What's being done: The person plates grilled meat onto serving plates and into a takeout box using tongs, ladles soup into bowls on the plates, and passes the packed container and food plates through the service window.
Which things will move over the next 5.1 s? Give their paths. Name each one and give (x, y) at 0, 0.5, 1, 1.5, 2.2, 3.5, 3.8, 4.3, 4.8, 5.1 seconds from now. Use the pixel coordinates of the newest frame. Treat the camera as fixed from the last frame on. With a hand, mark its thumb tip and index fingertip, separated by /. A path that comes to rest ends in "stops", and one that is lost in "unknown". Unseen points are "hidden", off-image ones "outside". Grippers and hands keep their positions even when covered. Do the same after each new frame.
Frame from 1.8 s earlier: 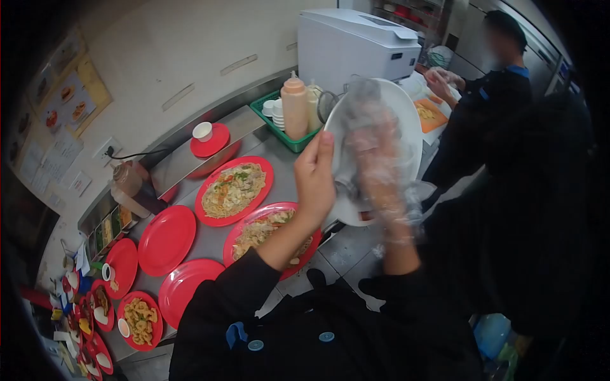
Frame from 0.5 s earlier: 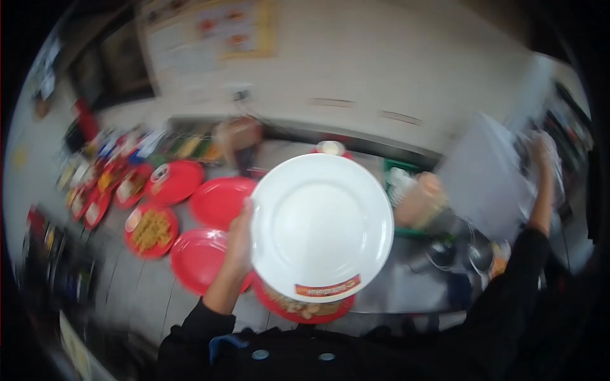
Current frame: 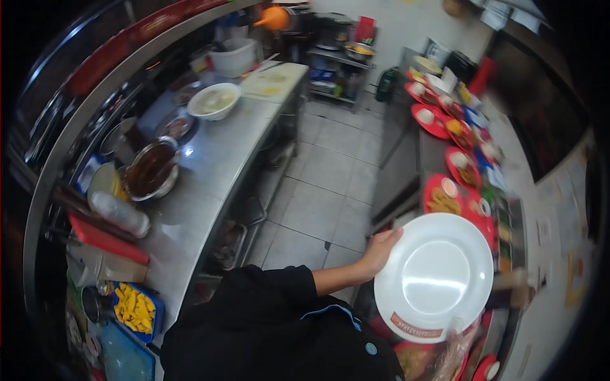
white plate with red logo: (434, 277) (273, 180) (222, 173) stops
white bowl of soup: (213, 100) (213, 100) (213, 100) (212, 97) (210, 121) (205, 61) stops
metal tongs: hidden hidden hidden hidden hidden (243, 35) (251, 42) (245, 41) (242, 47) (260, 54)
round metal plate: (189, 92) (189, 92) (189, 92) (189, 92) (189, 92) (189, 92) (189, 92) (209, 92) (226, 71) (258, 73)
narrow grilled meat strip: hidden hidden hidden hidden hidden hidden hidden hidden (221, 69) (250, 68)
dark grilled meat slab: hidden hidden hidden hidden hidden hidden hidden hidden (222, 70) (252, 70)
pale rounded grilled meat piece: hidden hidden hidden hidden hidden hidden hidden hidden (223, 59) (259, 62)
golden grilled meat slab: hidden hidden hidden hidden hidden hidden hidden (216, 90) (236, 68) (268, 70)
left hand: (401, 227)/(412, 236) (224, 179)/(227, 178) (201, 133)/(195, 133) (200, 116)/(197, 118) (203, 147)/(198, 150) (204, 90)/(207, 90) (188, 93)/(185, 93) (199, 96)/(201, 98) (223, 76)/(226, 77) (250, 78)/(252, 79)
right hand: (451, 319)/(456, 305) (286, 150)/(288, 146) (243, 93)/(243, 97) (230, 85)/(235, 87) (229, 106)/(234, 108) (248, 32)/(249, 30) (263, 44)/(262, 39) (248, 45)/(248, 37) (256, 43)/(250, 42) (279, 50)/(273, 48)

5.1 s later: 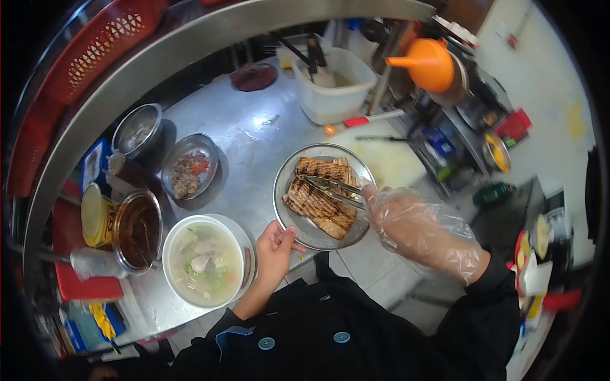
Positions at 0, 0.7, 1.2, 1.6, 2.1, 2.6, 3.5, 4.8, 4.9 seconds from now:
metal tongs: (338, 190) (419, 374) outside outside outside outside hidden outside outside
round metal plate: (324, 196) (396, 352) outside outside outside outside outside outside outside
narrow grilled meat strip: (320, 169) (413, 339) outside outside outside stops
dark grilled meat slab: (309, 199) (376, 334) outside outside outside outside outside outside outside
pale rounded grilled meat piece: (333, 183) (415, 333) outside outside outside outside outside outside outside
golden grilled meat slab: (336, 221) (381, 377) outside outside outside outside outside outside outside
left hand: (292, 223)/(296, 224) (367, 347)/(365, 349) outside outside outside outside outside outside outside
right hand: (380, 213)/(377, 189) outside outside outside outside unknown

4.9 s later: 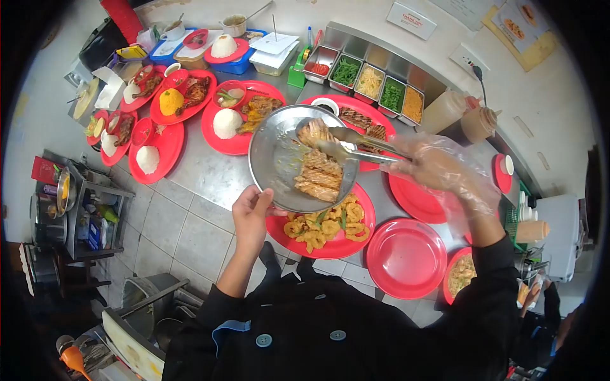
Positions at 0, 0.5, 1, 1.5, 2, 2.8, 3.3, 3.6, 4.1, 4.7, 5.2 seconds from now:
metal tongs: (362, 149) (394, 124) (373, 153) (360, 176) (354, 176) (331, 176) (318, 182) (346, 192) (394, 160) (261, 194) (167, 336)
round metal plate: (303, 159) (285, 163) (280, 158) (301, 150) (302, 148) (243, 161) (229, 162) (229, 165) (235, 170) (171, 250) (162, 362)
pale rounded grilled meat piece: (315, 133) (351, 112) (351, 124) (351, 124) (351, 124) (351, 124) (351, 124) (351, 124) (351, 124) hidden hidden
golden grilled meat slab: (319, 176) (301, 177) (299, 170) (301, 158) (314, 145) (342, 143) (340, 144) (340, 146) (340, 146) hidden hidden
left hand: (268, 185)/(271, 195) (253, 187)/(256, 196) (251, 185)/(255, 197) (276, 177)/(279, 184) (278, 179)/(281, 183) (220, 193)/(223, 200) (204, 196)/(208, 204) (204, 197)/(208, 204) (210, 204)/(213, 212) (177, 287)/(181, 286) (182, 371)/(184, 366)
right hand: (398, 168)/(397, 137) (422, 141)/(419, 125) (401, 169)/(404, 143) (390, 177)/(391, 191) (375, 189)/(373, 198) (327, 177)/(320, 188) (325, 163)/(316, 174) (358, 186)/(349, 197) (398, 171)/(412, 178) (304, 217)/(314, 219) (170, 332)/(176, 324)

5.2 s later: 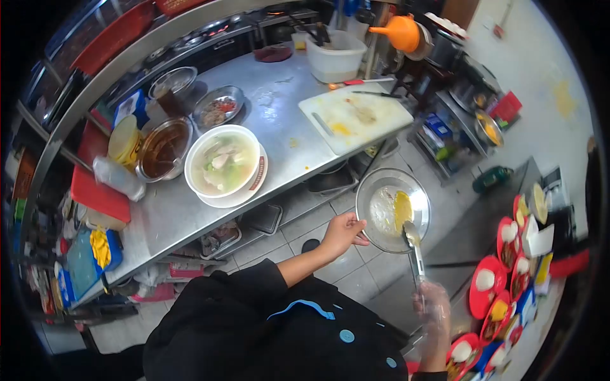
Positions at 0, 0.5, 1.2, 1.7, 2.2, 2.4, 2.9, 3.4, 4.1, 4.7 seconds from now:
metal tongs: (416, 259) (449, 147) (436, 108) (434, 95) (420, 63) (408, 52) (377, 22) (356, 2) (348, 2) (388, 18)
round metal plate: (393, 210) (427, 110) (426, 91) (421, 80) (408, 52) (397, 41) (366, 12) outside outside hidden
small tomato piece: (333, 86) (333, 86) (379, 83) (407, 83) hidden hidden hidden hidden hidden hidden
red spatula with white handle: (365, 81) (365, 81) (365, 81) (365, 81) (382, 88) (392, 81) (363, 22) outside outside hidden
left hand: (367, 220)/(367, 224) (352, 159)/(355, 159) (336, 82)/(328, 85) (407, 83)/(402, 82) (382, 79)/(380, 81) (394, 77)/(392, 78) (428, 30)/(424, 31) (348, 0)/(347, 2) (346, 6)/(340, 4) (413, 74)/(413, 78)
right hand: (425, 282)/(420, 284) (454, 159)/(451, 165) (439, 113)/(441, 118) (439, 99)/(441, 103) (426, 67)/(427, 69) (413, 55)/(413, 57) (381, 23)/(382, 26) (356, 2)/(356, 3) (352, 4)/(352, 6) (386, 16)/(386, 20)

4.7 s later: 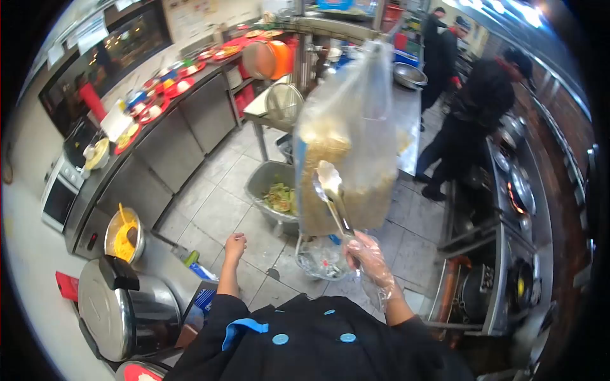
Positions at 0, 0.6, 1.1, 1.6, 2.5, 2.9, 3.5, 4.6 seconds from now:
metal tongs: (337, 208) (232, 110) (235, 73) (278, 58) hidden hidden hidden hidden
black-handled knife: hidden hidden hidden (238, 89) (204, 58) (121, 79) hidden hidden
left hand: (245, 235)/(244, 232) (221, 167)/(223, 166) (263, 104)/(269, 103) (227, 98)/(229, 97) (199, 70)/(200, 73) (116, 90)/(114, 90) (95, 125)/(94, 126) (212, 98)/(212, 100)
right hand: (354, 239)/(347, 240) (232, 126)/(234, 128) (226, 84)/(235, 82) (267, 63)/(276, 64) (265, 55)/(270, 58) (200, 81)/(201, 80) (178, 89)/(177, 87) (246, 69)/(248, 70)

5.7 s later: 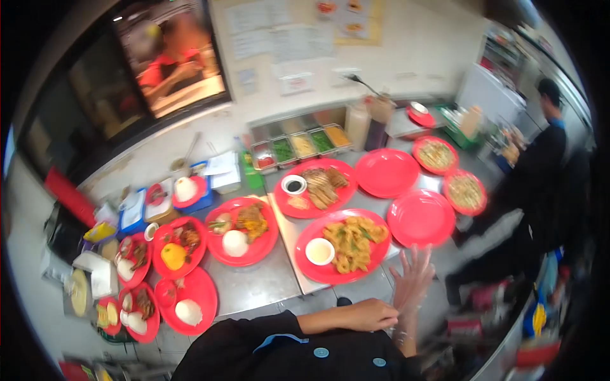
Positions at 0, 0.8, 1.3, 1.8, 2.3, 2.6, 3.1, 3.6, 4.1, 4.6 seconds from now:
left hand: (393, 320)/(386, 318) (339, 272)/(338, 268) (269, 279)/(272, 276) (262, 260)/(264, 257) (264, 259)/(264, 257) (264, 259)/(263, 258) (262, 259)/(263, 259) (266, 270)/(267, 266) (272, 282)/(273, 279) (276, 284)/(277, 282)
right hand: (436, 268)/(428, 245) (387, 173)/(378, 165) (301, 190)/(304, 185) (280, 176)/(283, 173) (284, 181)/(286, 178) (281, 184)/(283, 181) (276, 186)/(278, 183) (286, 196)/(287, 194) (299, 209)/(303, 201) (303, 215)/(305, 211)

